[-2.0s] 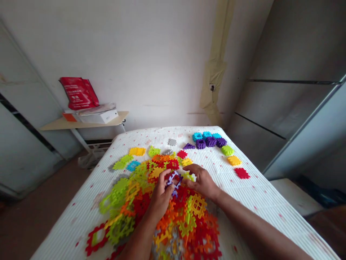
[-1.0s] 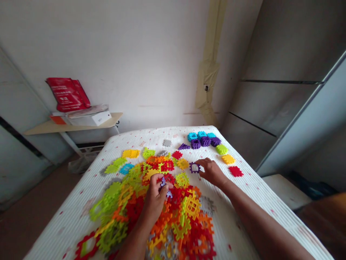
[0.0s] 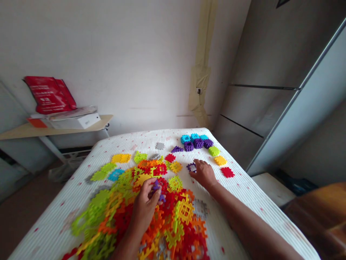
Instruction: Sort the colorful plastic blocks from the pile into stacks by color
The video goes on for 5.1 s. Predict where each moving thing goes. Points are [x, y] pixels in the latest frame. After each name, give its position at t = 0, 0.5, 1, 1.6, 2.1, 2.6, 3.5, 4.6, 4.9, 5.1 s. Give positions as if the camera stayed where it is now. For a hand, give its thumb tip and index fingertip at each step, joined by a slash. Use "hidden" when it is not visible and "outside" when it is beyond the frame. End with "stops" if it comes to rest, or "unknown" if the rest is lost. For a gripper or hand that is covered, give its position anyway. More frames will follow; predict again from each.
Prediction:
purple square frame block: [192, 168] [187, 144] stops
purple triangle block: [158, 190] [159, 190] [158, 190] [159, 189] [160, 190] [163, 189] [163, 189] [179, 147] stops
left hand: [161, 188]/[156, 181] [160, 192]/[157, 181] [160, 192]/[158, 180] [160, 191]/[158, 180] [159, 194]/[154, 180] [159, 192]/[152, 178] [159, 189]/[149, 178] stops
right hand: [192, 171]/[194, 163] [188, 144]/[191, 143] [187, 145]/[190, 144] [185, 144]/[187, 143] [172, 177]/[164, 177] [168, 188]/[166, 187] [168, 187]/[165, 186] [177, 156]/[174, 149] unknown

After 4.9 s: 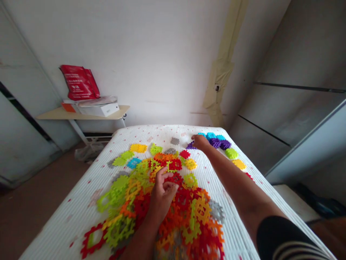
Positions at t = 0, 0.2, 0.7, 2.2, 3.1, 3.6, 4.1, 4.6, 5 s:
left hand: [176, 184]/[167, 170] [176, 184]/[167, 170] [175, 184]/[167, 170] [175, 184]/[167, 170] [168, 172]/[162, 159] unknown

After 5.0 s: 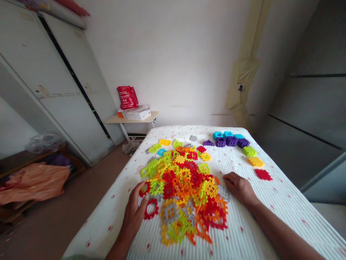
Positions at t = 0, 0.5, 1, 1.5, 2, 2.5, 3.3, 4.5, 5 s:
light blue window block: [162, 152] [162, 152] [162, 152] [164, 153] [161, 147] [182, 153] [190, 165] [201, 149] [227, 130]
left hand: [145, 194]/[144, 183] [142, 194]/[142, 184] [145, 172]/[147, 170] [165, 154]/[165, 150] [157, 147]/[161, 145] [180, 156]/[180, 145] [189, 170]/[187, 159] [187, 164]/[181, 154] [187, 164]/[183, 157]
right hand: [227, 180]/[223, 181] [226, 180]/[223, 181] [226, 181]/[224, 182] [226, 180]/[224, 183] [227, 180]/[223, 183] [226, 179]/[223, 183] [195, 172]/[192, 162] [203, 155]/[202, 144] [230, 134]/[228, 128]

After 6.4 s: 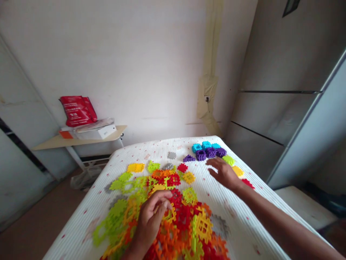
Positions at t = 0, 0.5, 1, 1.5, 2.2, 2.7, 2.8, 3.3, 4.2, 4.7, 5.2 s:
left hand: [166, 202]/[170, 196] [133, 204]/[138, 199] [70, 250]/[78, 238] [80, 248]/[89, 236] [81, 241]/[85, 236] unknown
right hand: [211, 168]/[206, 166] [218, 201]/[213, 204] [218, 201]/[213, 203] stops

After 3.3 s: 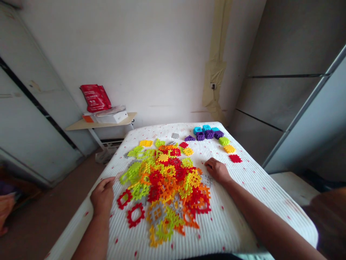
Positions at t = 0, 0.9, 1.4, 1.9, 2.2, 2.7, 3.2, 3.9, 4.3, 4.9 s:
lime green lattice block: [187, 162] [187, 162] [188, 163] [183, 160] [184, 155] [185, 155] [195, 151] [210, 146] [210, 145] [214, 142]
left hand: [112, 182]/[114, 180] [185, 167]/[188, 164] [185, 167]/[186, 164] [183, 162]/[185, 162] [179, 157]/[182, 157] [182, 159]/[179, 148] stops
right hand: [209, 167]/[205, 168] [209, 166]/[205, 167] [208, 167]/[205, 168] [208, 167]/[205, 168] [208, 166]/[205, 168] [188, 165]/[186, 154] [199, 155]/[193, 147] [208, 154]/[208, 150] [203, 153]/[206, 148] [204, 147]/[208, 144]

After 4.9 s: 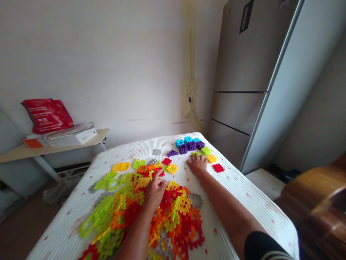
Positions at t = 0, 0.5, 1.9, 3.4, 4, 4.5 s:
solid lime green square block: [105, 203] [105, 203] [105, 203] [161, 184] [165, 192] [165, 192]
left hand: [166, 181]/[163, 170] [166, 182]/[164, 170] [143, 172]/[148, 167] [155, 187]/[153, 179] [161, 189]/[153, 177] [161, 190]/[153, 177]
right hand: [188, 160]/[191, 156] [188, 160]/[192, 156] [187, 171]/[187, 168] [187, 170]/[187, 168] [168, 200]/[159, 186] [168, 199]/[162, 186]

